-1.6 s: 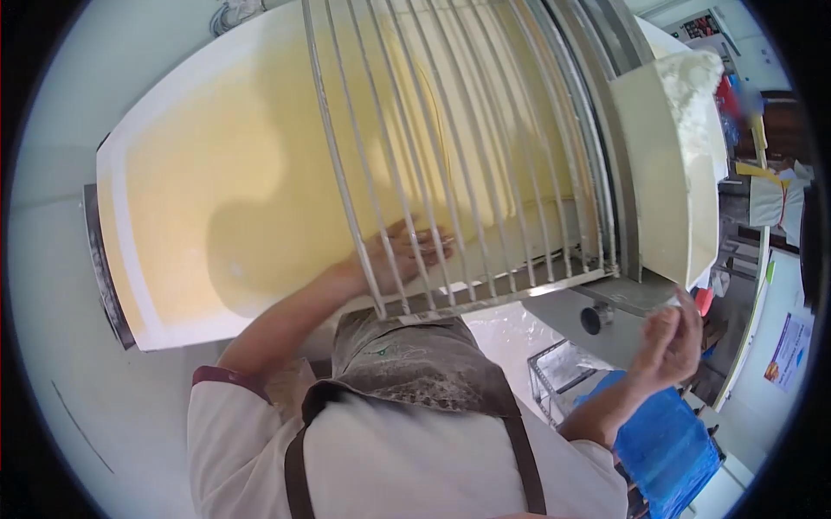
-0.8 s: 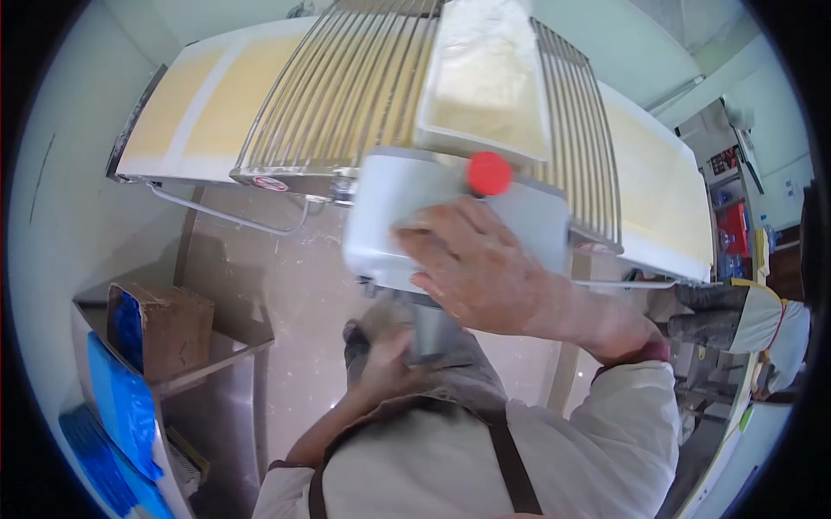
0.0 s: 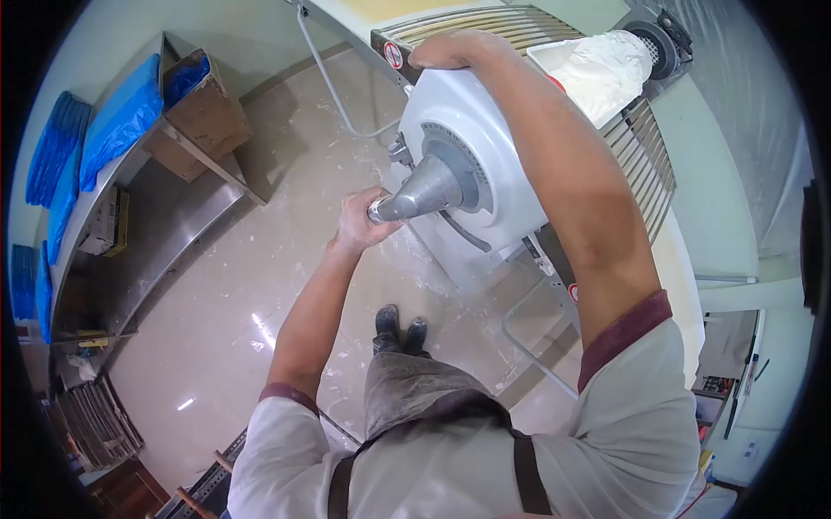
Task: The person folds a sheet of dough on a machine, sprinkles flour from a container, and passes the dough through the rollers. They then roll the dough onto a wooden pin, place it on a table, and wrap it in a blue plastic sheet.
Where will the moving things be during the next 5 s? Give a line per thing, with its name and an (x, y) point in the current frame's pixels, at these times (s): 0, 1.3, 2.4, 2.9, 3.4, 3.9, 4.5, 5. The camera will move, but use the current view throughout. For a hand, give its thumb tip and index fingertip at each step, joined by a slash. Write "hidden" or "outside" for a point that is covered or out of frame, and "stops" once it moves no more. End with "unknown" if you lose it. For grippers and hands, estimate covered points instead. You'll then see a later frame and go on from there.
yellow dough sheet: (665, 253) (665, 253) (698, 344) (687, 335) (667, 315) stops
gray metal adjustment lever: (418, 192) (419, 209) stops
left hand: (402, 212)/(383, 202) (485, 352)/(484, 347) (649, 348)/(643, 342) (636, 327)/(632, 323) (637, 319)/(632, 317) (635, 316)/(627, 314) (636, 318)/(624, 315) (637, 322)/(630, 319)
right hand: (414, 59)/(427, 60) (637, 92)/(624, 91) (646, 389)/(638, 387) (682, 422)/(678, 426) (670, 246)/(670, 236) (686, 270)/(679, 258) stops

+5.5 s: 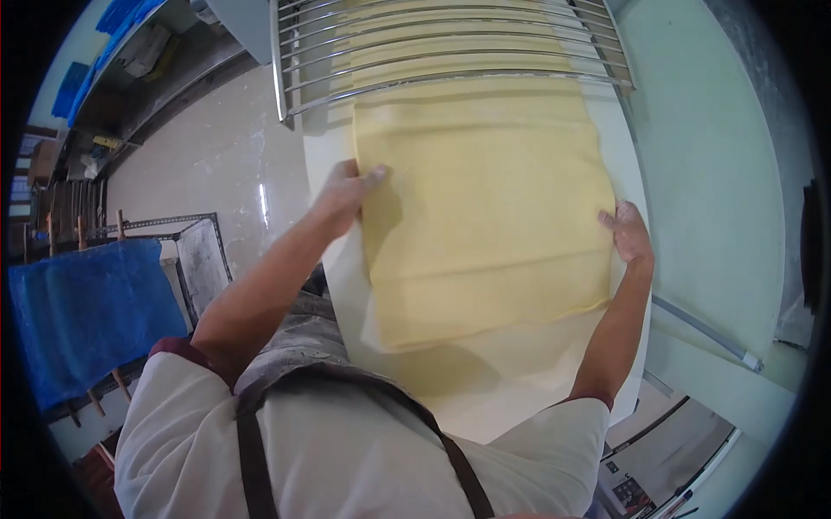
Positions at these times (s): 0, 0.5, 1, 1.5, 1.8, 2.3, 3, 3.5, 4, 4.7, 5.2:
yellow dough sheet: (478, 175) (470, 148) (462, 78) (455, 37) (437, 18) outside stops
gray metal adjustment lever: (201, 2) (201, 2) (201, 2) (201, 2) (201, 2) (201, 2) outside outside outside outside (209, 1)
left hand: (385, 169)/(386, 175) (383, 180)/(386, 183) (387, 163)/(388, 157) (363, 119)/(369, 121) (340, 151)/(347, 154) (206, 135)/(212, 135) outside (194, 5)/(212, 10) (194, 12)/(214, 5) (203, 13)/(215, 4) outside
right hand: (597, 210)/(593, 195) (588, 238)/(596, 211) (563, 188)/(565, 173) (588, 114)/(587, 105) (507, 69)/(526, 47) (351, 115)/(358, 91) outside outside outside outside outside

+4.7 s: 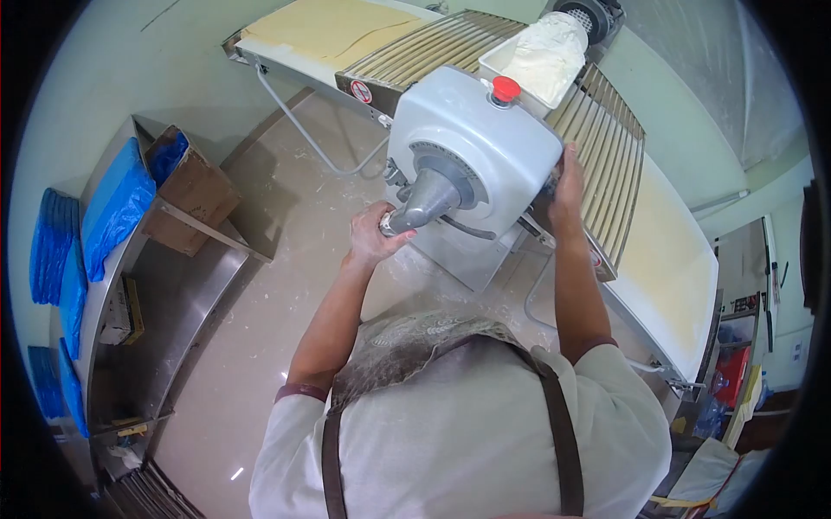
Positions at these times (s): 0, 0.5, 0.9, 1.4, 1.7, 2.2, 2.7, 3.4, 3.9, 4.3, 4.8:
yellow dough sheet: (340, 36) (340, 36) (340, 36) (340, 36) (354, 30) (352, 57) (349, 53) (348, 42) (347, 34) (360, 29) (356, 32)
gray metal adjustment lever: (422, 204) (407, 214) (407, 214) (407, 214) (407, 214) (407, 214) (407, 214) (407, 214) (407, 214) hidden hidden
left hand: (419, 235)/(395, 215) (253, 177)/(253, 173) (356, 40)/(360, 28) (365, 11)/(375, 1) (386, 8)/(389, 7) (379, 3)/(382, 9) (380, 2)/(387, 9) outside outside (382, 0)/(387, 6) (384, 4)/(389, 9)
right hand: (574, 144)/(555, 140) (494, 87)/(496, 88) (613, 94)/(614, 96) (368, 44)/(380, 51) (363, 12)/(380, 22) (341, 45)/(349, 54) (322, 38)/(333, 41) (317, 27)/(327, 29) (316, 22)/(325, 24) (322, 26)/(328, 29) (317, 31)/(327, 33)

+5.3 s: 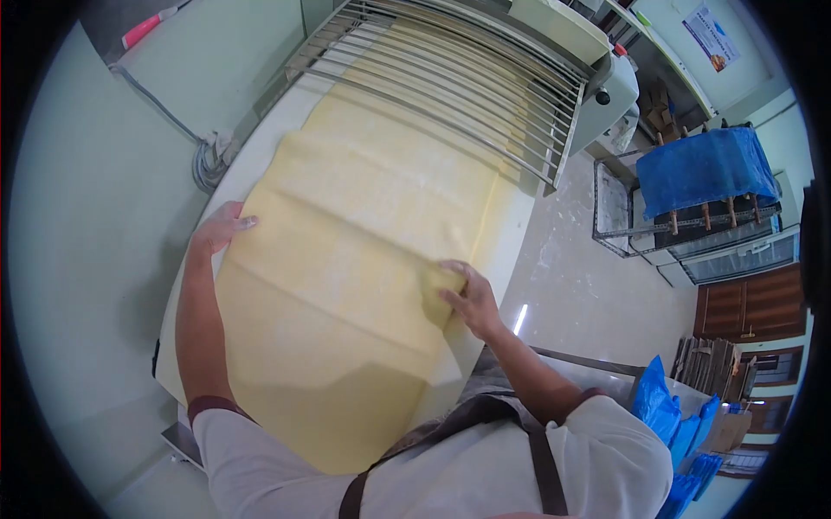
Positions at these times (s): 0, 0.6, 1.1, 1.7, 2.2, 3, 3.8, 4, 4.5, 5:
yellow dough sheet: (364, 253) (366, 248) (367, 234) (356, 238) (372, 222) (409, 144) (440, 103) (458, 100) (470, 30) (470, 30)
left hand: (257, 217)/(261, 212) (254, 217)/(262, 214) (231, 172)/(252, 176) (229, 246)/(236, 240) (237, 268)/(232, 252) (303, 149)/(294, 151) (327, 113)/(323, 114) (437, 126)/(422, 110) (521, 151)/(508, 145) (634, 131)/(625, 125)
right hand: (442, 290)/(443, 269) (441, 303)/(440, 285) (481, 272)/(494, 250) (415, 350)/(411, 328) (400, 358)/(401, 338) (442, 238)/(444, 229) (501, 188)/(498, 186) (536, 179)/(521, 179) (627, 61)/(622, 54) (637, 79)/(636, 74)

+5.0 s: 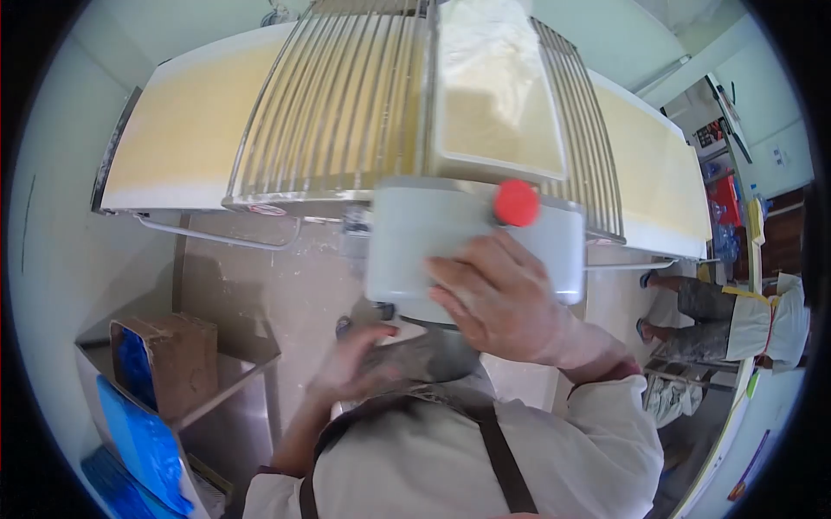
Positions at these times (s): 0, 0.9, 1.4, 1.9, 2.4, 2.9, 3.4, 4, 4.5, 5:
yellow dough sheet: (636, 169) (636, 169) (636, 169) (636, 169) (636, 169) (636, 169) (636, 169) (655, 161) stops
gray metal adjustment lever: (441, 344) (449, 349) (452, 362) stops
left hand: (395, 365)/(389, 335) (449, 365)/(416, 359) (495, 268)/(422, 205) (404, 181)/(379, 182) (433, 237)/(394, 208) (619, 330)/(612, 329) (652, 216)/(644, 207) (653, 201)/(648, 202) (657, 198)/(650, 200) (650, 199)/(643, 202)
right hand: (451, 292)/(442, 268) (336, 284)/(334, 247) (507, 178)/(481, 180) (627, 44)/(624, 45) (662, 114)/(658, 110) (709, 156)/(705, 154) (643, 183)/(637, 161) (640, 110)/(631, 108) stops

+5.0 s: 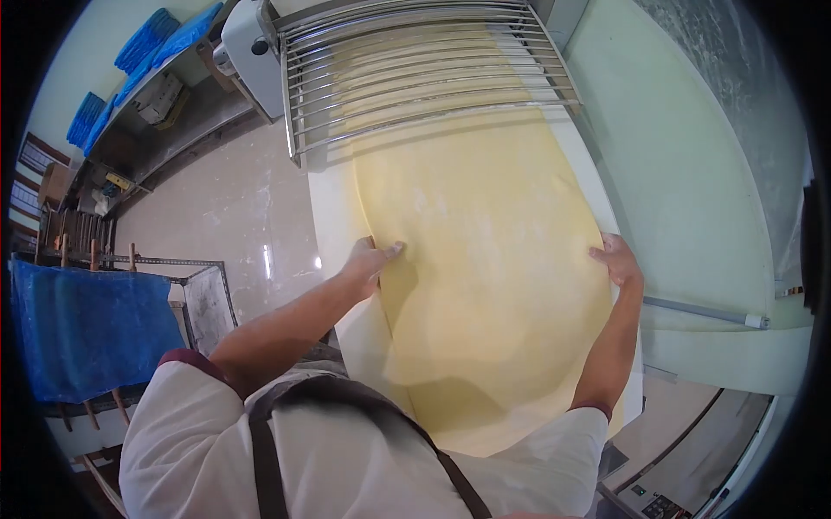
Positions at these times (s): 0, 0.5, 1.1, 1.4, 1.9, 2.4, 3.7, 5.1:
yellow dough sheet: (483, 240) (477, 241) (483, 233) (487, 231) (494, 235) (484, 243) (470, 237) (453, 175)
left hand: (399, 240)/(398, 241) (395, 229)/(392, 226) (401, 248)/(402, 245) (375, 192)/(379, 193) (391, 224)/(395, 221) (414, 266)/(414, 259) (362, 221)/(375, 220) (400, 252)/(400, 247)
right hand: (591, 249)/(587, 236) (595, 249)/(592, 240) (591, 254)/(589, 241) (626, 258)/(623, 241) (635, 288)/(633, 265) (605, 282)/(606, 263) (594, 278)/(592, 251) (563, 248)/(563, 235)

